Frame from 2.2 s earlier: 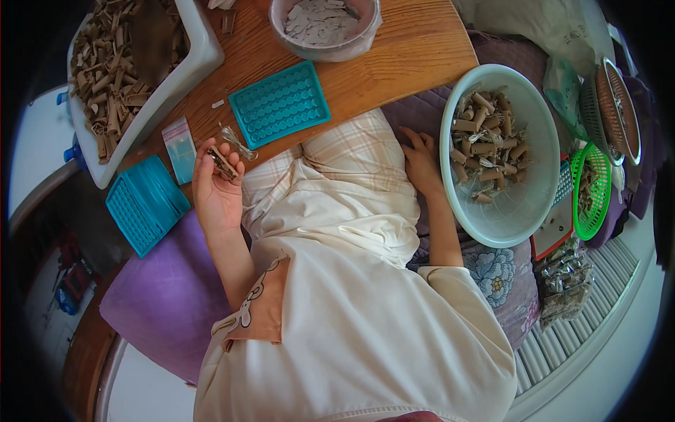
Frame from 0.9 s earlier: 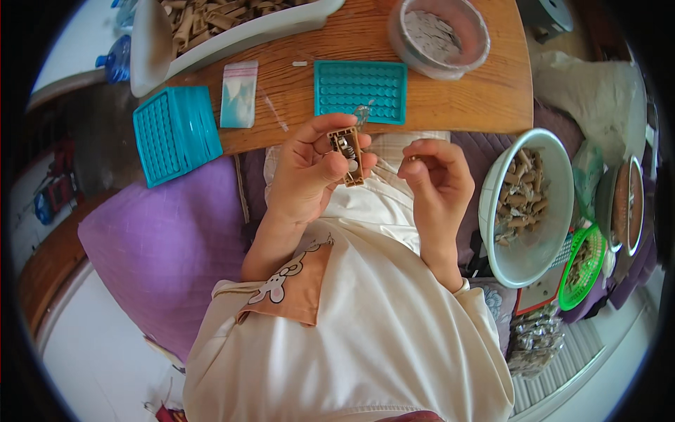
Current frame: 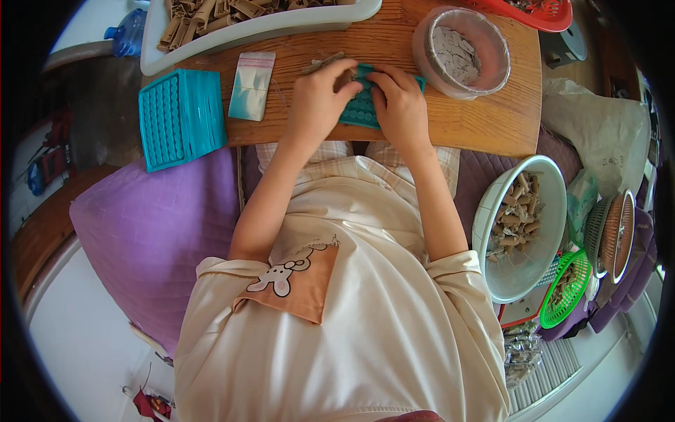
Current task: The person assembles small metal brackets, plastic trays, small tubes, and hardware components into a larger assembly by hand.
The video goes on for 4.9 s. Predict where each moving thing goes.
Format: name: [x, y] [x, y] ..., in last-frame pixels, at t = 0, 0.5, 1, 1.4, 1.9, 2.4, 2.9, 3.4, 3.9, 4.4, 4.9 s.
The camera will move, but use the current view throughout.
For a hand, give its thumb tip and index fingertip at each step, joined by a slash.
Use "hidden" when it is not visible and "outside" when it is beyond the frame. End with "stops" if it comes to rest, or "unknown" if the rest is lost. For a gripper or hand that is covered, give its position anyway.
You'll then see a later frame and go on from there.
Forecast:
brown plastic battery casing with LED string: [344, 78] [317, 93] [328, 118] [323, 128] [332, 140] [341, 147] [313, 143] [322, 154] [336, 156] [315, 164] [293, 137]
silver button battery: hidden hidden [340, 111] [324, 118] [334, 130] hidden hidden hidden hidden hidden hidden
silver button battery: hidden [349, 95] [349, 95] [349, 95] [373, 87] [339, 137] [326, 142] [316, 147] hidden hidden hidden
silver button battery: hidden [346, 99] [346, 99] [346, 99] [346, 99] [346, 99] [346, 99] [352, 124] [336, 152] [325, 137] [313, 120]
left hand: [354, 86]/[352, 62] [309, 87]/[323, 67] [328, 120]/[332, 92] [326, 120]/[333, 102] [334, 143]/[340, 112] [345, 144]/[350, 118] [312, 131]/[323, 120] [325, 152]/[330, 127] [343, 164]/[343, 137] [316, 161]/[330, 135] [289, 131]/[297, 109]
right hand: [378, 89]/[374, 77] [368, 92]/[365, 83] [352, 106]/[354, 96] [391, 95]/[392, 78] [382, 93]/[380, 81] [363, 137]/[358, 127] [355, 103]/[355, 87] [360, 125]/[362, 112] [353, 154]/[354, 150] [308, 91]/[309, 63] outside

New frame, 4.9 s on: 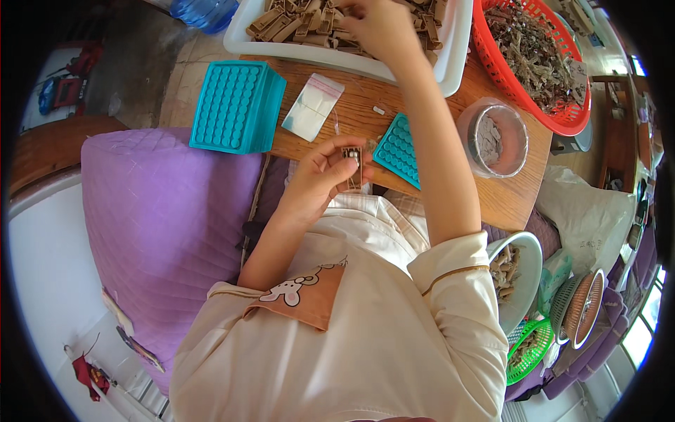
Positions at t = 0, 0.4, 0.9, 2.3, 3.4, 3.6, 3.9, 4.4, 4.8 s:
brown plastic battery casing with LED string: [352, 169] [376, 153] [408, 159] [428, 189] [397, 185] [392, 186] [402, 173] [442, 211] [434, 217]
brown plastic half-tube cover: hidden [439, 96] [425, 165] [432, 200] [404, 185] [396, 186] [408, 172] [450, 215] [433, 223]
left hand: [354, 163]/[362, 145] [363, 141]/[377, 122] [409, 176]/[411, 137] [440, 207]/[439, 169] [367, 162]/[418, 170] [374, 159]/[407, 179] [382, 155]/[413, 152] [424, 231]/[430, 181] [453, 269]/[470, 181]
right hand: [349, 14]/outside [452, 105]/[458, 92] [429, 182]/[430, 165] [409, 194]/[424, 174] [381, 200]/[405, 193] [377, 201]/[398, 204] [390, 191]/[409, 190] [434, 215]/[443, 190] [418, 220]/[425, 202]

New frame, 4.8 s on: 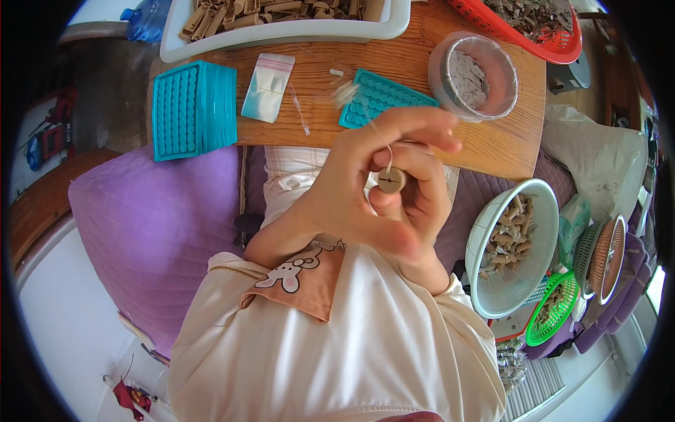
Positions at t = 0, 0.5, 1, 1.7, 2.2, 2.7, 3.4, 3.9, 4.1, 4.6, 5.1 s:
brown plastic battery casing with LED string: [390, 177] [405, 149] [384, 111] [366, 115] [364, 120] [398, 140] [402, 148] [405, 152] [403, 153] [538, 212] hidden
brown plastic half-tube cover: [391, 186] [411, 150] [389, 109] [371, 114] [369, 119] [404, 141] [408, 149] [411, 154] [409, 155] [541, 209] hidden
small white insulating tab: hidden hidden hidden hidden [478, 69] [427, 120] [420, 136] [422, 141] [419, 147] hidden hidden
left hand: [422, 242]/[432, 123] [433, 174]/[434, 128] [382, 126]/[393, 95] [353, 114]/[369, 97] [355, 117]/[375, 104] [377, 122]/[408, 124] [379, 124]/[412, 140] [396, 135]/[420, 135] [397, 137]/[417, 141] [384, 126]/[383, 107] [280, 95]/[252, 69]
right hand: [373, 185]/[381, 161] [376, 159]/[386, 139] [412, 122]/[401, 117] [460, 63]/[461, 62] [490, 69]/[488, 66] [437, 115]/[439, 110] [422, 136]/[428, 135] [427, 136]/[430, 139] [423, 141]/[426, 143] [546, 219]/[549, 210] [544, 230]/[550, 222]

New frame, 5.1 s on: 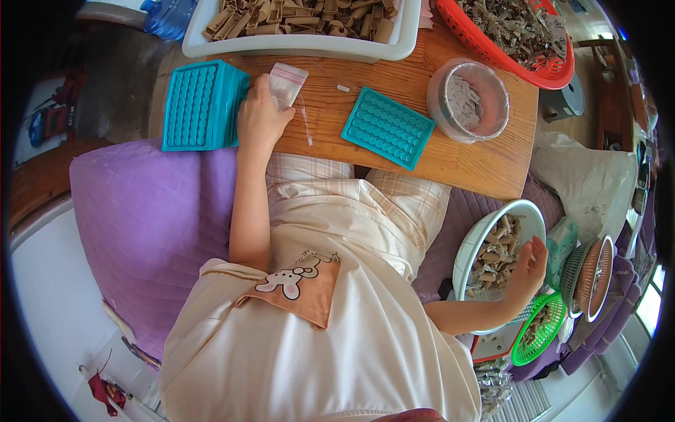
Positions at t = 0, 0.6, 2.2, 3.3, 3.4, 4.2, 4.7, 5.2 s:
teal plastic battery tray: [387, 128] [387, 128] [387, 128] [327, 101] [270, 102] [189, 99] stops
bundle of small clear zip bags: [282, 91] [319, 107] [397, 214] [452, 209] [440, 180] [378, 122] [376, 118] [390, 107]
left hand: [289, 105]/[267, 76] [311, 131]/[293, 85] [387, 240]/[395, 215] [333, 143]/[325, 91] [292, 136]/[263, 98] [212, 109]/[182, 90] [217, 109]/[186, 84] [218, 100]/[185, 77]
right hand: [530, 248]/[536, 241] [470, 191]/[455, 172] [405, 240]/[394, 199] [473, 233]/[454, 185] [458, 202]/[443, 177] [391, 129]/[387, 128] [390, 126]/[384, 122] [397, 116]/[393, 115]

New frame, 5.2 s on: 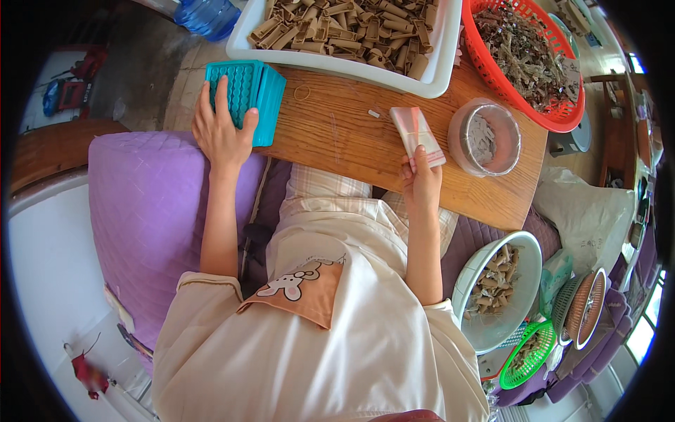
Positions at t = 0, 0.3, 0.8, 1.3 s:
bundle of small clear zip bags: [417, 138] [410, 141] [362, 142] [350, 197]
left hand: [257, 107]/[227, 78] [255, 105]/[225, 78] [253, 103]/[229, 74] [323, 172]/[333, 138]
right hand: [420, 146]/[416, 145] [414, 149]/[411, 148] [367, 150]/[361, 147] [365, 205]/[359, 198]

